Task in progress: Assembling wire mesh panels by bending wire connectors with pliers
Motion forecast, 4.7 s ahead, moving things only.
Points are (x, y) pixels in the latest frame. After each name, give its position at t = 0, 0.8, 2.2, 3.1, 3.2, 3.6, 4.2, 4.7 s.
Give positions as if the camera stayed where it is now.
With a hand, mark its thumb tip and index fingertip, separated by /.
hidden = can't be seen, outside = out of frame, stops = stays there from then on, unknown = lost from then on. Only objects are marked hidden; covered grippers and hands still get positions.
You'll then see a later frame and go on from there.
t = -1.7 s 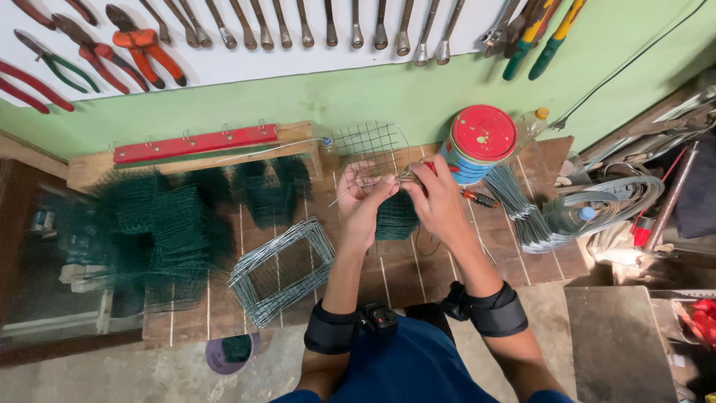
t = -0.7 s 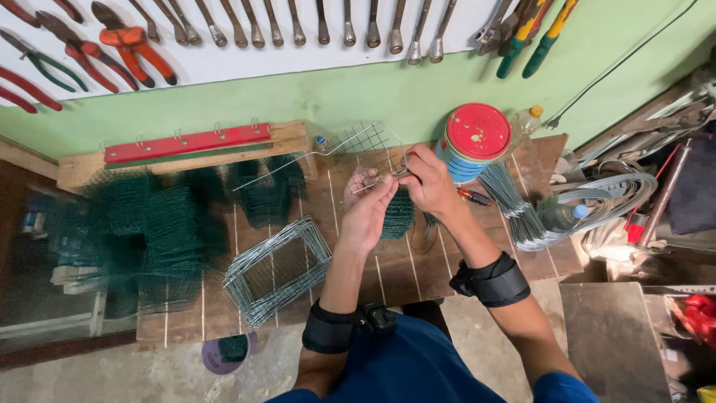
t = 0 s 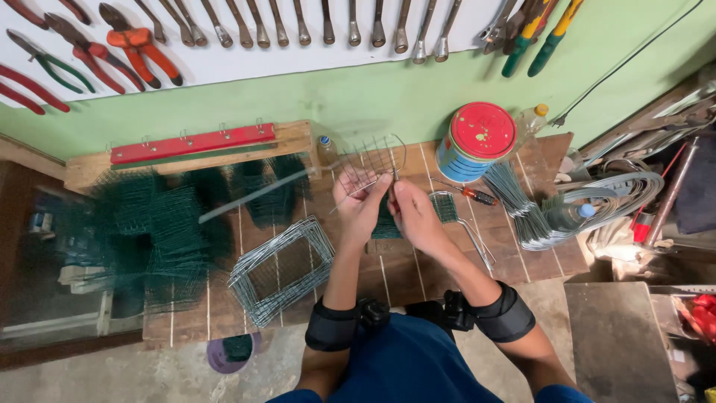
wire mesh panel with bent wire frame: (367, 162) (385, 152) (411, 177) (386, 170) (389, 167) (407, 153) (393, 151) (396, 150)
red and black handled pliers: (395, 196) (434, 167) (468, 150) (442, 194) (441, 192) (450, 192) stops
left hand: (384, 178)/(367, 173) (394, 186)/(384, 174) (399, 190)/(392, 192) (377, 172)/(361, 149) (378, 170)/(356, 145) (418, 180)/(396, 150) (418, 176)/(410, 150) (418, 175)/(412, 151)
right hand: (399, 185)/(396, 206) (411, 194)/(425, 181) (452, 142)/(444, 135) (438, 173)/(432, 180) (439, 174)/(433, 179) (452, 173)/(445, 175) (444, 176)/(441, 180) (447, 176)/(441, 179)

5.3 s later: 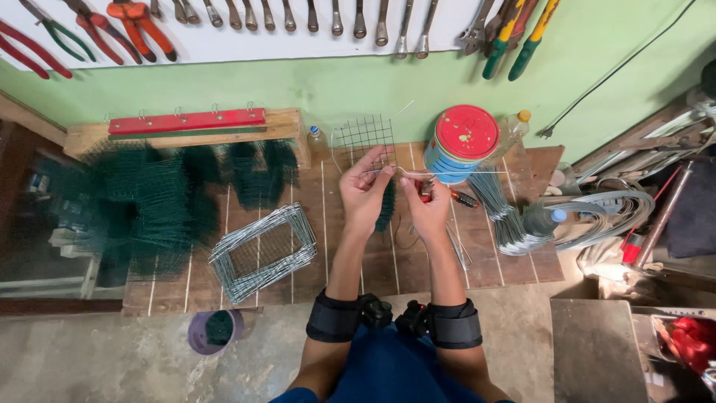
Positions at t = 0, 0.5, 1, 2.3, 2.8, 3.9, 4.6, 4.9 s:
wire mesh panel with bent wire frame: (365, 144) (379, 146) (381, 148) (386, 149) (384, 148) (384, 148) (399, 161) (401, 164)
red and black handled pliers: (426, 190) (430, 192) (434, 190) (441, 192) (440, 193) (440, 190) (437, 192) (432, 191)
left hand: (389, 170)/(381, 145) (403, 172)/(396, 148) (407, 173)/(399, 149) (411, 175)/(404, 152) (409, 174)/(400, 149) (413, 172)/(402, 147) (416, 177)/(417, 165) (412, 179)/(414, 170)
right hand: (405, 181)/(408, 176) (419, 176)/(417, 178) (425, 174)/(420, 179) (420, 180)/(419, 174) (418, 180)/(418, 175) (420, 177)/(422, 172) (430, 174)/(428, 181) (427, 175)/(429, 179)

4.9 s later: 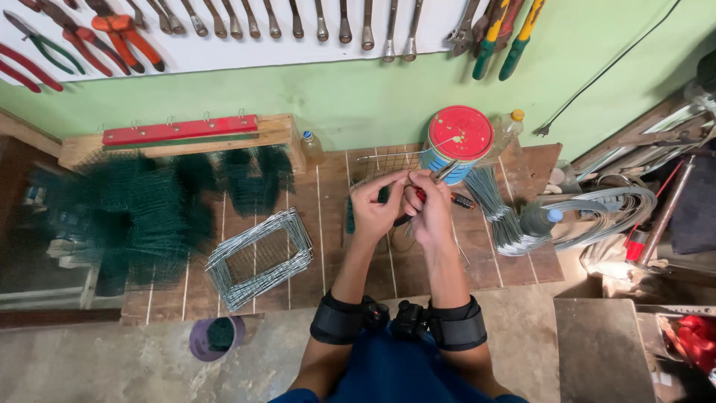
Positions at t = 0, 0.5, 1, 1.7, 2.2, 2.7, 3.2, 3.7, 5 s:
wire mesh panel with bent wire frame: (389, 165) (351, 149) (351, 150) (365, 155) (382, 178) (364, 149) (376, 159) (379, 163) (386, 157)
red and black handled pliers: (422, 191) (406, 202) (391, 198) (394, 207) (398, 215) (413, 189) (421, 185) (421, 186) (427, 185)
left hand: (401, 180)/(403, 170) (375, 170)/(365, 152) (377, 171)/(367, 152) (385, 174)/(380, 157) (386, 184)/(399, 173) (388, 175)/(380, 150) (386, 181)/(385, 159) (389, 182)/(389, 160) (399, 183)/(398, 160)
right hand: (416, 175)/(418, 179) (409, 180)/(394, 188) (392, 187)/(385, 203) (398, 184)/(390, 203) (402, 184)/(394, 206) (401, 187)/(403, 173) (404, 192)/(404, 171) (404, 189)/(405, 168) (410, 191)/(412, 172)

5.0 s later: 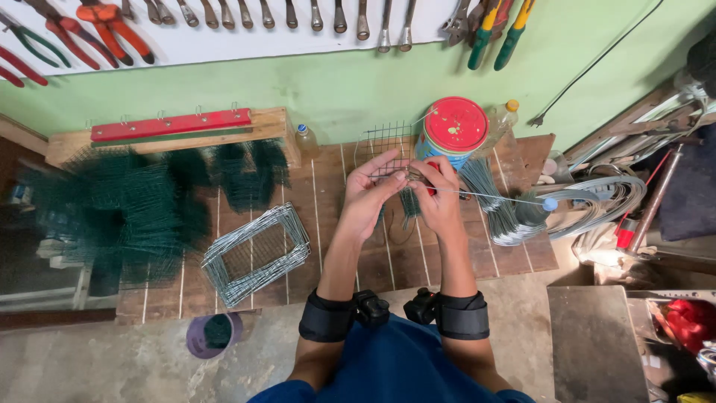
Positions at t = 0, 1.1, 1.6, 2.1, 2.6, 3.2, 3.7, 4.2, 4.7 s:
wire mesh panel with bent wire frame: (386, 149) (372, 162) (362, 140) (372, 152) (368, 147) (353, 140) (381, 143) (386, 144) (382, 150)
red and black handled pliers: (427, 177) (400, 190) (417, 182) (419, 181) (417, 191) (412, 190) (431, 186) (439, 184) (441, 191)
left hand: (399, 174)/(398, 151) (383, 167)/(385, 161) (385, 169)/(377, 143) (388, 179)/(385, 153) (392, 179)/(388, 154) (376, 169)/(364, 145) (399, 180)/(383, 143) (398, 182)/(384, 145) (394, 182)/(379, 154)
right hand: (411, 182)/(413, 163) (399, 175)/(395, 196) (399, 182)/(403, 162) (398, 193)/(404, 173) (402, 185)/(404, 180) (389, 194)/(403, 175) (434, 167)/(424, 172) (439, 164)/(428, 171) (437, 173)/(429, 182)

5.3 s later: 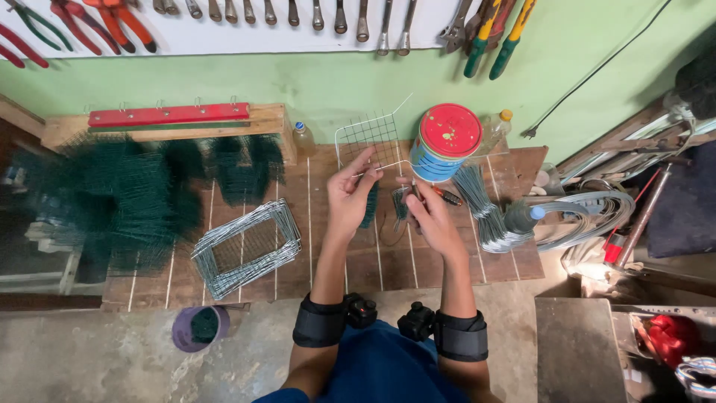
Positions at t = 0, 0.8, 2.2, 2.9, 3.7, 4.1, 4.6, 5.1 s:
wire mesh panel with bent wire frame: (369, 143) (380, 148) (390, 154) (393, 160) (386, 162) (382, 161) (391, 167) (380, 167)
red and black handled pliers: (418, 199) (401, 195) (418, 187) (416, 186) (409, 203) (412, 203) (412, 197) (406, 200)
left hand: (375, 174)/(371, 149) (389, 177)/(384, 155) (391, 182)/(391, 160) (388, 188)/(392, 166) (389, 187)/(389, 168) (390, 190)/(386, 166) (379, 193)/(385, 173) (374, 197)/(377, 175)
right hand: (408, 197)/(398, 182) (402, 184)/(403, 199) (403, 186)/(410, 183) (400, 191)/(406, 181) (399, 191)/(399, 205) (400, 197)/(405, 202) (394, 204)/(400, 190) (387, 205)/(396, 198)

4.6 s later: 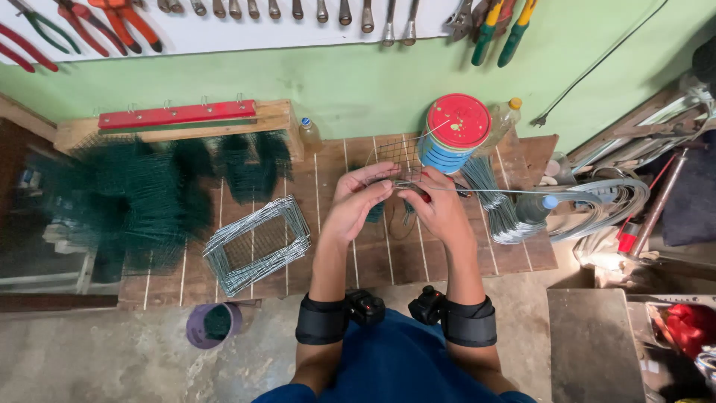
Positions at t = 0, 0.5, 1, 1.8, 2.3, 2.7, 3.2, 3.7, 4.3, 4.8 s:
wire mesh panel with bent wire frame: (397, 159) (386, 158) (390, 157) (390, 150) (393, 177) (421, 202) (416, 171) (411, 154) (382, 152) (400, 144)
red and black handled pliers: (418, 188) (412, 192) (421, 195) (436, 195) (438, 202) (462, 199) (451, 198) (453, 182) (427, 179) (437, 171)
left hand: (385, 185)/(391, 165) (380, 189)/(383, 167) (398, 188)/(399, 165) (400, 183)/(392, 160) (391, 186)/(370, 162) (401, 204)/(399, 179) (403, 193)/(388, 164) (402, 189)/(398, 169) (378, 178)/(367, 179) (376, 175)/(379, 166)
right hand: (400, 195)/(406, 182) (393, 196)/(402, 190) (407, 193)/(417, 195) (415, 192)/(424, 186) (419, 194)/(419, 199) (448, 188)/(447, 192) (438, 189)/(440, 205) (440, 168)/(440, 179) (411, 165)/(411, 173) (422, 158)/(424, 174)

